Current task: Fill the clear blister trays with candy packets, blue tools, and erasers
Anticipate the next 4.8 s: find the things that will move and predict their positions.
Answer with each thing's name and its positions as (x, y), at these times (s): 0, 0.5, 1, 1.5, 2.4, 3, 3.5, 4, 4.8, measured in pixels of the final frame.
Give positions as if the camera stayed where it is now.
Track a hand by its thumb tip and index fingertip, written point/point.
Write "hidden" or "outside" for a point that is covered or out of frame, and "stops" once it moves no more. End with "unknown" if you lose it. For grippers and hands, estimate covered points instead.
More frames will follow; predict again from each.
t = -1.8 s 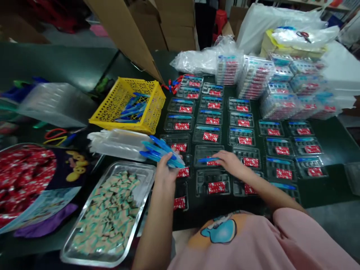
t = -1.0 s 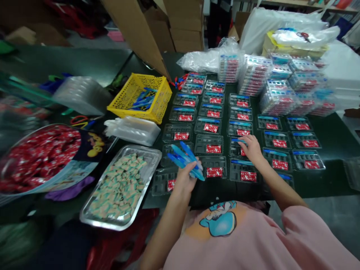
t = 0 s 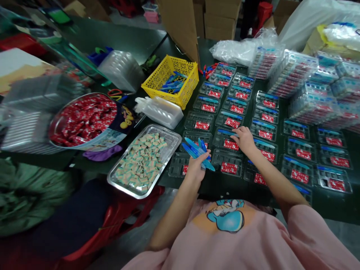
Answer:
bunch of blue pens: (197, 152) (195, 156) (180, 155) (174, 153) (170, 169) (179, 184) (165, 193) (172, 189) (183, 181)
blue pen: hidden (204, 147) (215, 120) (195, 116) (202, 116) stops
blue pen: hidden hidden hidden hidden hidden (189, 167) (183, 159) (185, 155) (191, 158)
left hand: (210, 153)/(206, 149) (206, 155)/(203, 152) (188, 153)/(187, 152) (182, 151)/(182, 150) (182, 167)/(177, 163) (188, 183)/(185, 179) (170, 188)/(173, 180) (177, 185)/(176, 178) (197, 177)/(194, 172)
right hand: (230, 137)/(230, 134) (203, 149)/(204, 148) (210, 115)/(209, 113) (196, 115)/(193, 115) (202, 134)/(197, 132) (187, 167)/(189, 170) (188, 160)/(183, 158) (188, 157)/(183, 154) (201, 183)/(198, 180)

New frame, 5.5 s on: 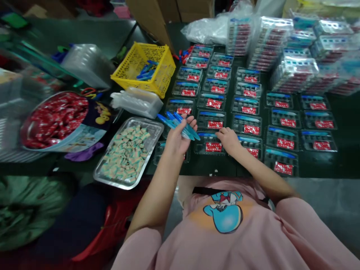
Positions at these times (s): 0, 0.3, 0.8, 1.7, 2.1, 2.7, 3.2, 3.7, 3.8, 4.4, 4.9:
bunch of blue pens: (179, 125) (204, 138) (242, 143) (173, 94) (147, 75) stops
left hand: (186, 119)/(185, 116) (215, 137)/(211, 132) (239, 153)/(240, 145) unknown
right hand: (218, 137)/(214, 136) (222, 141)/(211, 134) (234, 146)/(238, 132) (228, 129)/(226, 127) (231, 125)/(229, 125) (225, 137)/(223, 135) (215, 138)/(215, 135) (203, 140)/(203, 137) (197, 141)/(196, 139) (152, 157)/(148, 157) (150, 141)/(151, 139)

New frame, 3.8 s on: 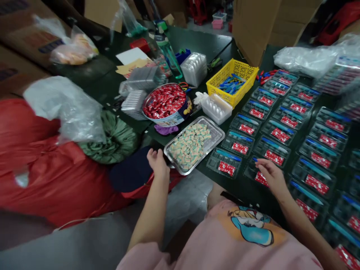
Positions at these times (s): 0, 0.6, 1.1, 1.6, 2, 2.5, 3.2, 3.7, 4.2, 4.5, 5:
left hand: (159, 150)/(153, 149) (172, 163)/(167, 158) (190, 147)/(192, 145) (201, 134)/(205, 128) (204, 137)/(208, 135) (202, 134)/(204, 134) (202, 133)/(204, 134) (197, 134)/(198, 134) (200, 137)/(202, 136) stops
right hand: (258, 166)/(256, 161) (215, 159)/(212, 157) (209, 139)/(210, 138) (209, 137)/(208, 132) (211, 139)/(208, 136) (211, 133)/(209, 132) (210, 131)/(207, 130) (208, 136)/(209, 136) (207, 133)/(207, 132) (205, 133)/(205, 133) (205, 135)/(204, 135)

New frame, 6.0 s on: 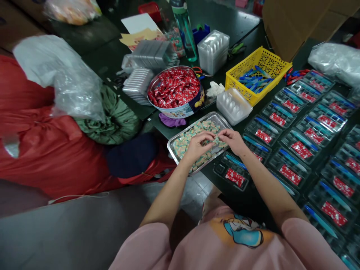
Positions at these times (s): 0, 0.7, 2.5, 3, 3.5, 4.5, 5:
small beige and green eraser: (217, 137) (215, 136) (308, 70) (309, 70) hidden hidden hidden
right hand: (219, 137)/(218, 137) (220, 139)/(215, 134) (305, 73)/(305, 75) (307, 72)/(307, 73) (307, 65)/(306, 73) (219, 131)/(217, 130) (219, 132)/(217, 128)

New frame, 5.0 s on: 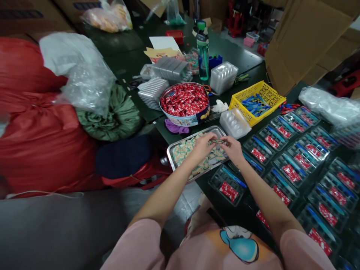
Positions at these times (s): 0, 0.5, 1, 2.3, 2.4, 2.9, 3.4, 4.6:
left hand: (215, 144)/(217, 141) (216, 146)/(215, 145) (217, 149)/(216, 146) (213, 149)/(214, 145) (213, 148)/(214, 145) (212, 149)/(212, 144) (215, 150)/(214, 146) (218, 152)/(217, 149)
right hand: (220, 144)/(219, 141) (223, 148)/(222, 144) (223, 149)/(222, 145) (225, 150)/(224, 148) (224, 150)/(222, 149) (222, 151)/(220, 151) (223, 150)/(221, 150) (225, 152)/(222, 153)

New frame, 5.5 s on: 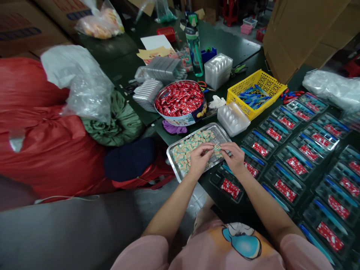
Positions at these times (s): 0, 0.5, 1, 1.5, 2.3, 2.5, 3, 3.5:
small beige and green eraser: hidden hidden (217, 148) (216, 147) (211, 145) (217, 141) (260, 137) (329, 115)
left hand: (214, 151)/(213, 149) (214, 151)/(213, 149) (214, 152)/(213, 149) (212, 150)/(209, 145) (210, 147)/(207, 143) (214, 146)/(210, 141) (237, 143)/(233, 137) (234, 138)/(232, 134)
right hand: (221, 151)/(219, 150) (221, 151)/(219, 149) (220, 151)/(217, 150) (220, 149)/(216, 146) (214, 148)/(213, 143) (217, 145)/(216, 142) (261, 136)/(260, 135) (329, 116)/(332, 115)

